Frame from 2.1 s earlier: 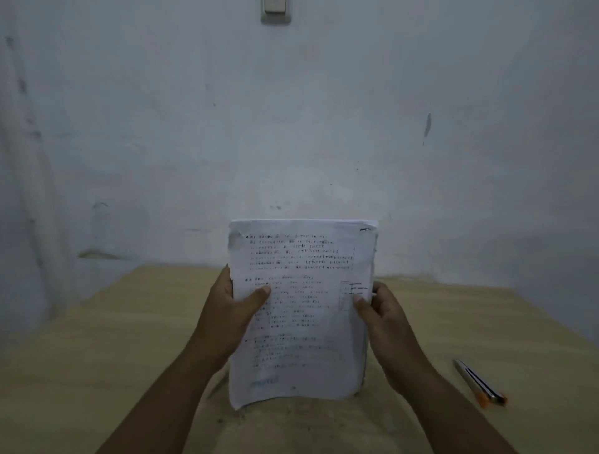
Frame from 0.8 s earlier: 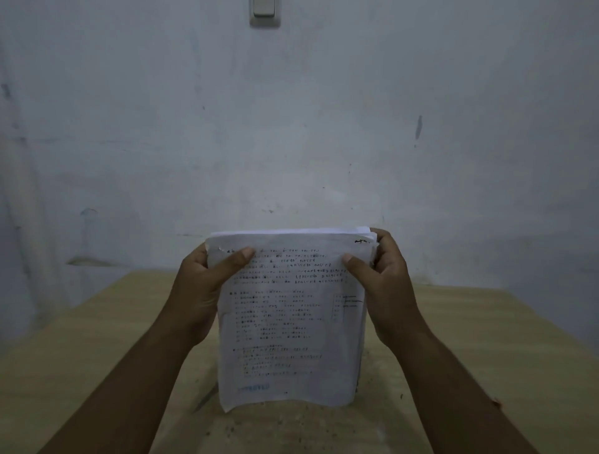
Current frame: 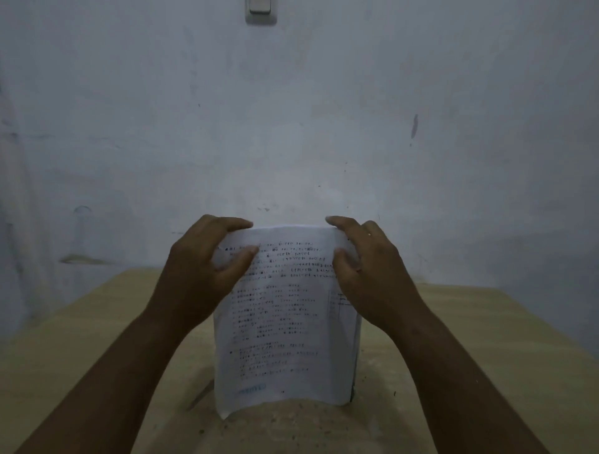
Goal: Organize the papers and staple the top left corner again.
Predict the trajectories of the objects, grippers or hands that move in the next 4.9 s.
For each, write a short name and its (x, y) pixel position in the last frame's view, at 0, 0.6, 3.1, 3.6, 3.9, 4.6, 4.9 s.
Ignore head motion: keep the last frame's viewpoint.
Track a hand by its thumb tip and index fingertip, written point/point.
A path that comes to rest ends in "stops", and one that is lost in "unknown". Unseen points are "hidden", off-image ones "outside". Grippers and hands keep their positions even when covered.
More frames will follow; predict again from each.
orange and silver stapler: (473, 396) (473, 396) (448, 351) (332, 283) (233, 229) (218, 224) (221, 221)
left hand: (255, 247)/(248, 220) (250, 259)/(231, 237) (231, 232)/(243, 240) (236, 234)/(252, 249) (240, 233)/(260, 239) (243, 237)/(256, 256) (249, 236)/(260, 254)
right hand: (338, 245)/(328, 211) (339, 259)/(349, 240) (431, 342)/(442, 349) (315, 281)/(325, 278) (249, 234)/(256, 224) (244, 245)/(260, 222) (251, 243)/(260, 219)

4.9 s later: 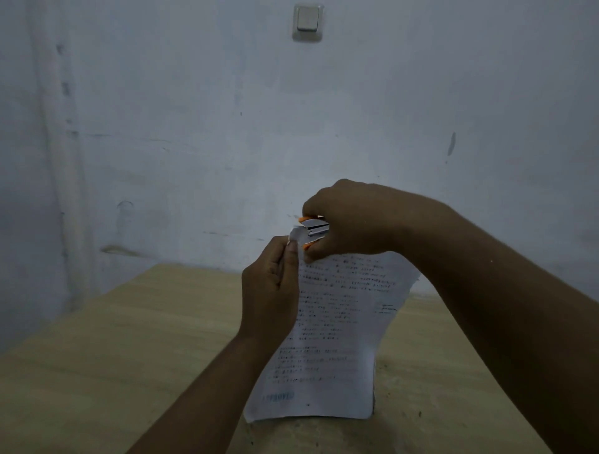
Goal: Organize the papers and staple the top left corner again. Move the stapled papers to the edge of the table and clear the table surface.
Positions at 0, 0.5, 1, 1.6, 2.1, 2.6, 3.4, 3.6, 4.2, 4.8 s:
stack of printed white papers: (328, 326) (329, 324) (330, 328) (328, 329) (328, 329) (329, 326) (345, 325) (343, 326) (344, 324) (338, 322)
orange and silver stapler: (315, 230) (310, 218) (324, 237) (322, 236) (320, 237) (338, 229) (425, 246) (468, 299) (476, 408) (497, 431)
left hand: (294, 242)/(303, 260) (296, 239)/(306, 258) (304, 242)/(311, 256) (301, 248)/(308, 267) (299, 246)/(310, 261) (291, 240)/(298, 261) (293, 241)/(302, 260) (291, 243)/(297, 261) (291, 235)/(299, 263) (280, 240)/(289, 256)
right hand: (296, 249)/(305, 226) (293, 203)/(304, 221) (303, 256)/(303, 234) (300, 258)/(322, 248) (301, 250)/(342, 241) (319, 246)/(328, 228) (402, 247)/(418, 228) (443, 290)/(458, 306) (470, 400)/(493, 409) (432, 325)/(407, 334)

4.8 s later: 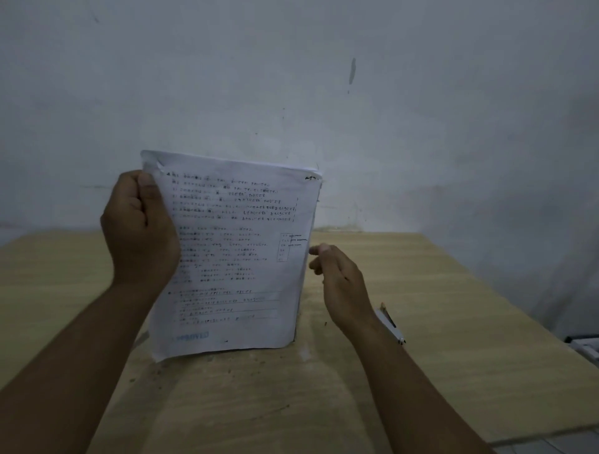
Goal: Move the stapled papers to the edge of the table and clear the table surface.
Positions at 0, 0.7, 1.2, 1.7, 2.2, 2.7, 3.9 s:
stack of printed white papers: (230, 256) (217, 263) (209, 265) (217, 265) (193, 298) (125, 339) outside
left hand: (143, 171)/(162, 191) (172, 215)/(167, 210) (174, 244)/(170, 230) (184, 291)/(180, 271) (145, 299)/(165, 297) (92, 327)/(90, 333) outside
right hand: (325, 244)/(304, 257) (290, 243)/(280, 235) (272, 266)/(271, 251) (275, 280)/(275, 276) (260, 284)/(259, 283) (196, 326)/(188, 314) (86, 372)/(71, 367)

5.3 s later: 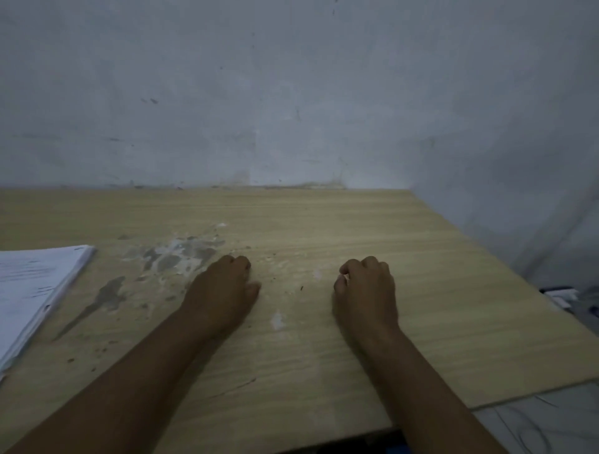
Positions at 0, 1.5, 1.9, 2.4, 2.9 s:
left hand: (258, 279)/(249, 270) (262, 272)/(249, 256) stops
right hand: (344, 275)/(343, 272) (340, 259)/(336, 264) (330, 264)/(329, 264) (328, 262)/(326, 262) (327, 260)/(326, 262)

